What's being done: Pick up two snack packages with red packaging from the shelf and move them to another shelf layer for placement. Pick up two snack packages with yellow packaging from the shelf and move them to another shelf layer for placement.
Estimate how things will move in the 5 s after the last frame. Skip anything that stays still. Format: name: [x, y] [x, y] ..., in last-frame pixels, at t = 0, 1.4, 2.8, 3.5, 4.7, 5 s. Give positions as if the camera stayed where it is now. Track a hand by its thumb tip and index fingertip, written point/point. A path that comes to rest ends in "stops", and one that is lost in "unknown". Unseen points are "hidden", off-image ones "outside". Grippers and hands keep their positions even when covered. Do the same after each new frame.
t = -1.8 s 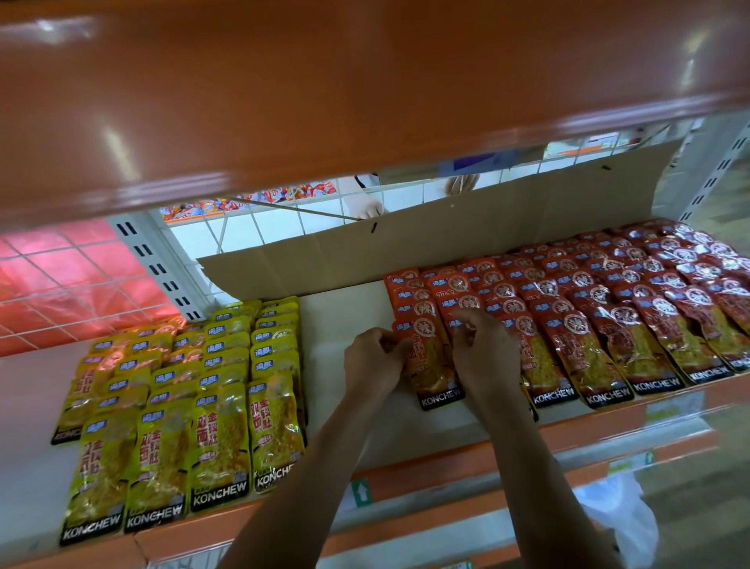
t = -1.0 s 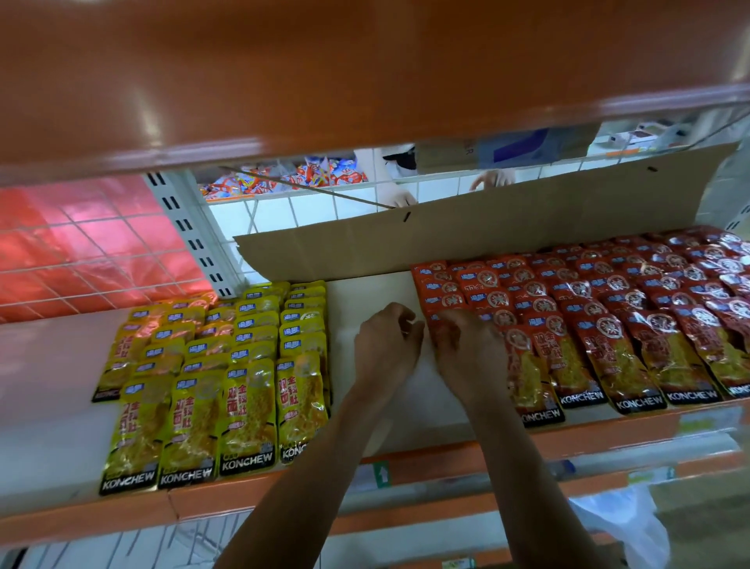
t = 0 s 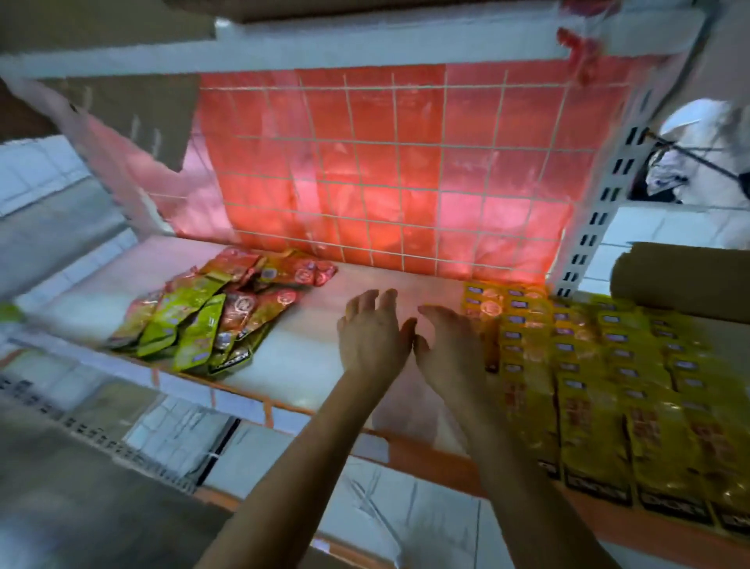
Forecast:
red snack packet: [233, 323] hidden [568, 314] outside outside outside
red snack packet: [268, 310] [240, 296] [633, 334] outside outside outside
left hand: [411, 314]/[390, 285] [219, 315]/[224, 299] [572, 320]/[574, 317] outside outside outside
right hand: [418, 335]/[419, 304] [260, 299]/[255, 292] [619, 329]/[620, 314] outside outside outside

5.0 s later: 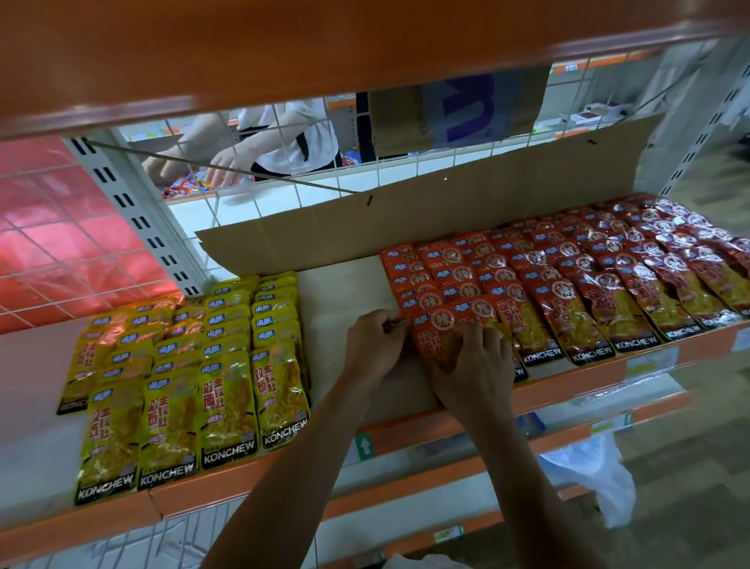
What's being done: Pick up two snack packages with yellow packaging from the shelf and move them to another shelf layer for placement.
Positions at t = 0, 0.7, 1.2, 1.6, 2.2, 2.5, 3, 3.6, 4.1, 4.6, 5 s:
red snack packet: [434, 334] [442, 356] hidden hidden hidden hidden hidden hidden hidden hidden hidden
red snack packet: [484, 321] [482, 345] hidden hidden hidden hidden hidden hidden hidden hidden hidden
yellow snack packet: outside outside outside outside outside outside outside outside [18, 357] [31, 372] [59, 387]
yellow snack packet: outside outside outside outside outside outside outside [34, 348] [73, 330] [94, 332] [95, 338]
left hand: [408, 315]/[407, 317] [308, 334]/[305, 315] [42, 396]/[33, 361] outside outside outside outside outside outside [39, 385]/[37, 353] [63, 392]/[64, 365]
right hand: [424, 357]/[461, 329] [320, 355]/[330, 318] [66, 413]/[70, 374] outside outside outside outside [56, 373]/[39, 342] [95, 339]/[79, 322] [108, 340]/[109, 319] [107, 346]/[112, 325]

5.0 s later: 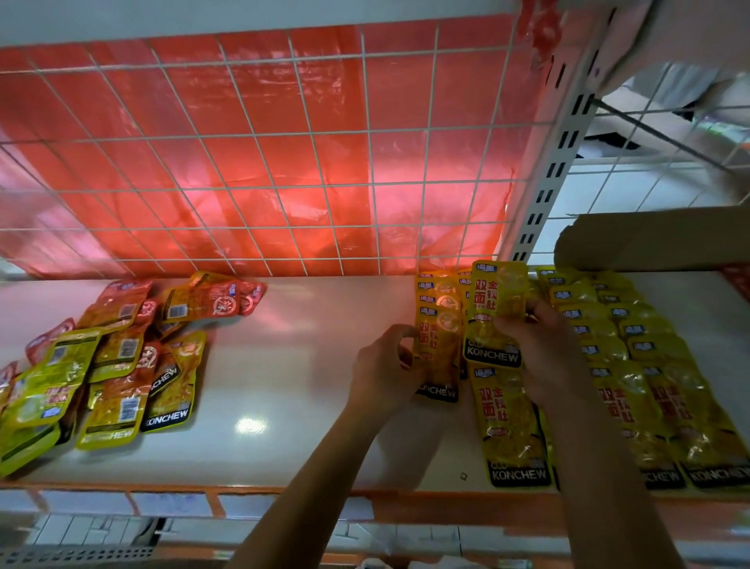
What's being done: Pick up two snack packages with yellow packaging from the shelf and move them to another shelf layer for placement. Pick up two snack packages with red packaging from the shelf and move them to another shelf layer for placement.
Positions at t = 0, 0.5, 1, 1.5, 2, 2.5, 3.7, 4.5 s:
yellow snack packet: [437, 352] [441, 355] [445, 391] hidden hidden hidden hidden hidden
yellow snack packet: [496, 313] [478, 319] [449, 340] [449, 376] [437, 388] stops
red snack packet: [118, 401] [118, 401] [118, 401] [118, 401] [118, 401] [118, 401] [214, 334] [397, 332]
yellow snack packet: [175, 385] [175, 385] [175, 385] [175, 385] [175, 385] [175, 385] [266, 347] hidden
left hand: [435, 357]/[421, 328] [432, 357]/[430, 331] [430, 326]/[432, 323] [430, 357]/[424, 361] [422, 348]/[405, 339] [255, 361]/[229, 336] [192, 356]/[210, 347] [377, 325]/[390, 327]
right hand: [487, 322]/[490, 300] [475, 325]/[479, 305] [452, 329]/[456, 309] [474, 329]/[477, 303] [435, 334]/[434, 305] [260, 362]/[259, 336] [277, 354]/[269, 308] [418, 304]/[405, 322]

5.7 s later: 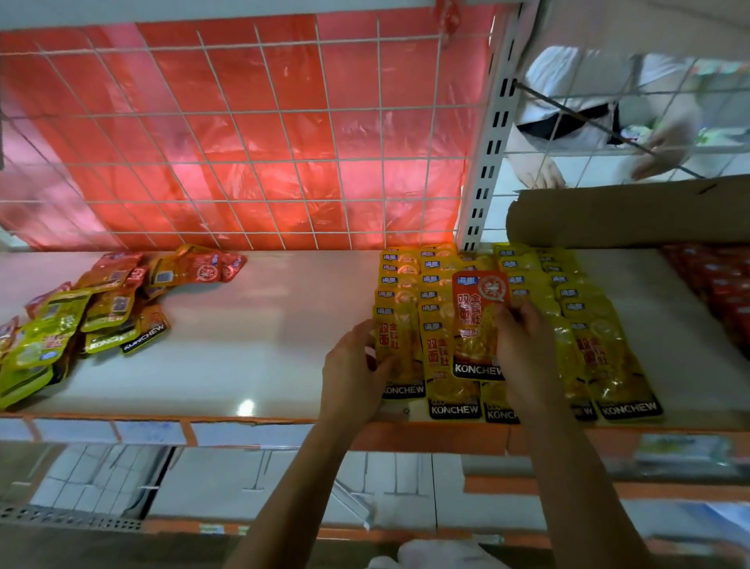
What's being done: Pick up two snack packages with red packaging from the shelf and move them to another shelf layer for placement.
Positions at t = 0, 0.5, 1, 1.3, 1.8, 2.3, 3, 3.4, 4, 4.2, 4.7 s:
red snack packet: [478, 325] [505, 354] [652, 332] [720, 314] [667, 284] [662, 271] stops
red snack packet: [185, 270] [185, 270] [185, 270] [185, 270] [185, 270] [185, 270] [185, 270] [185, 270] [185, 270] [216, 272] [221, 275]
left hand: [397, 350]/[385, 318] [429, 339]/[421, 307] [625, 315]/[625, 285] [710, 334]/[709, 289] [665, 288]/[649, 274] [658, 275]/[642, 266] [574, 294]/[559, 263] [416, 296]/[403, 269] [191, 296]/[190, 256] [188, 273]/[184, 242] [202, 273]/[207, 258]
right hand: [496, 302]/[487, 304] [526, 330]/[517, 328] [676, 308]/[672, 300] outside/[742, 286] outside outside [614, 306]/[603, 283] [434, 317]/[429, 288] [246, 295]/[246, 267] [219, 283]/[212, 250] [224, 267]/[228, 255]

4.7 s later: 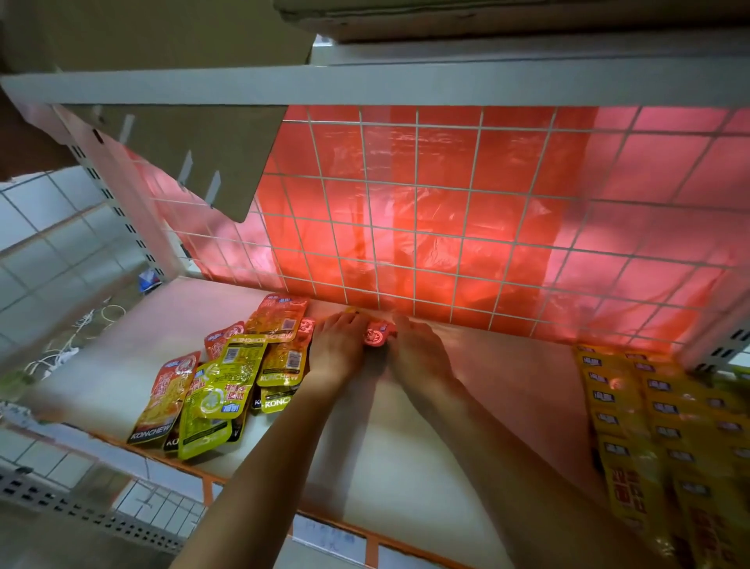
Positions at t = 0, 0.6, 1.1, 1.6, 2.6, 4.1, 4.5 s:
red snack packet: [373, 334] [411, 346] [520, 375] outside outside hidden hidden
red snack packet: [386, 330] [444, 324] [580, 373] outside outside outside outside
left hand: [368, 337]/[371, 319] [440, 343]/[443, 332] [554, 384]/[563, 358] outside outside outside outside
right hand: [392, 334]/[393, 320] [458, 324]/[465, 311] [601, 374]/[609, 361] outside outside outside outside

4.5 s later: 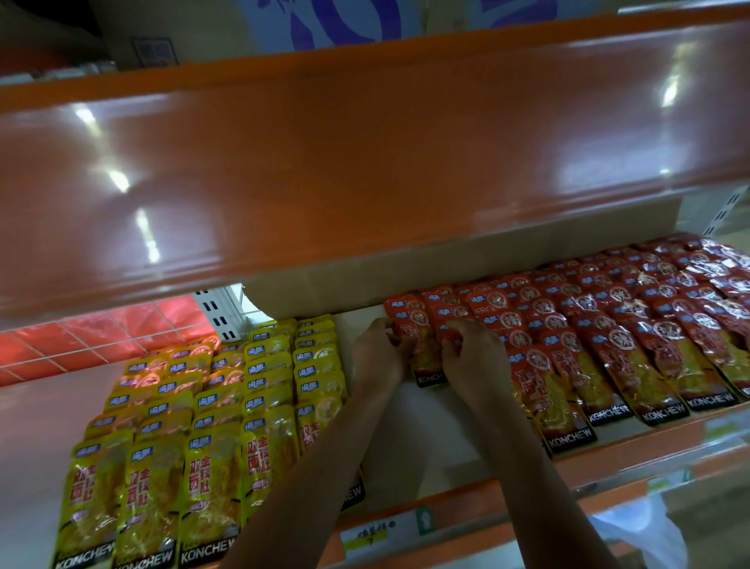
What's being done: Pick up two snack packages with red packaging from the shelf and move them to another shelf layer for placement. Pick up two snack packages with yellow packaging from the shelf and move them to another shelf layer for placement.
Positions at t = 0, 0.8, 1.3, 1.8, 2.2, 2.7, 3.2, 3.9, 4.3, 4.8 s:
red snack packet: outside outside outside outside outside outside outside outside [146, 386] [328, 355]
red snack packet: outside outside outside outside outside outside outside [70, 401] [210, 377] [387, 355]
left hand: [410, 334]/[394, 319] [350, 337]/[341, 313] [131, 404]/[123, 375] outside outside outside outside outside [134, 387]/[145, 373] [316, 347]/[323, 355]
right hand: [448, 335]/[449, 313] [362, 348]/[365, 324] [137, 420]/[146, 386] outside outside outside outside outside [170, 362]/[146, 377] [380, 350]/[374, 340]

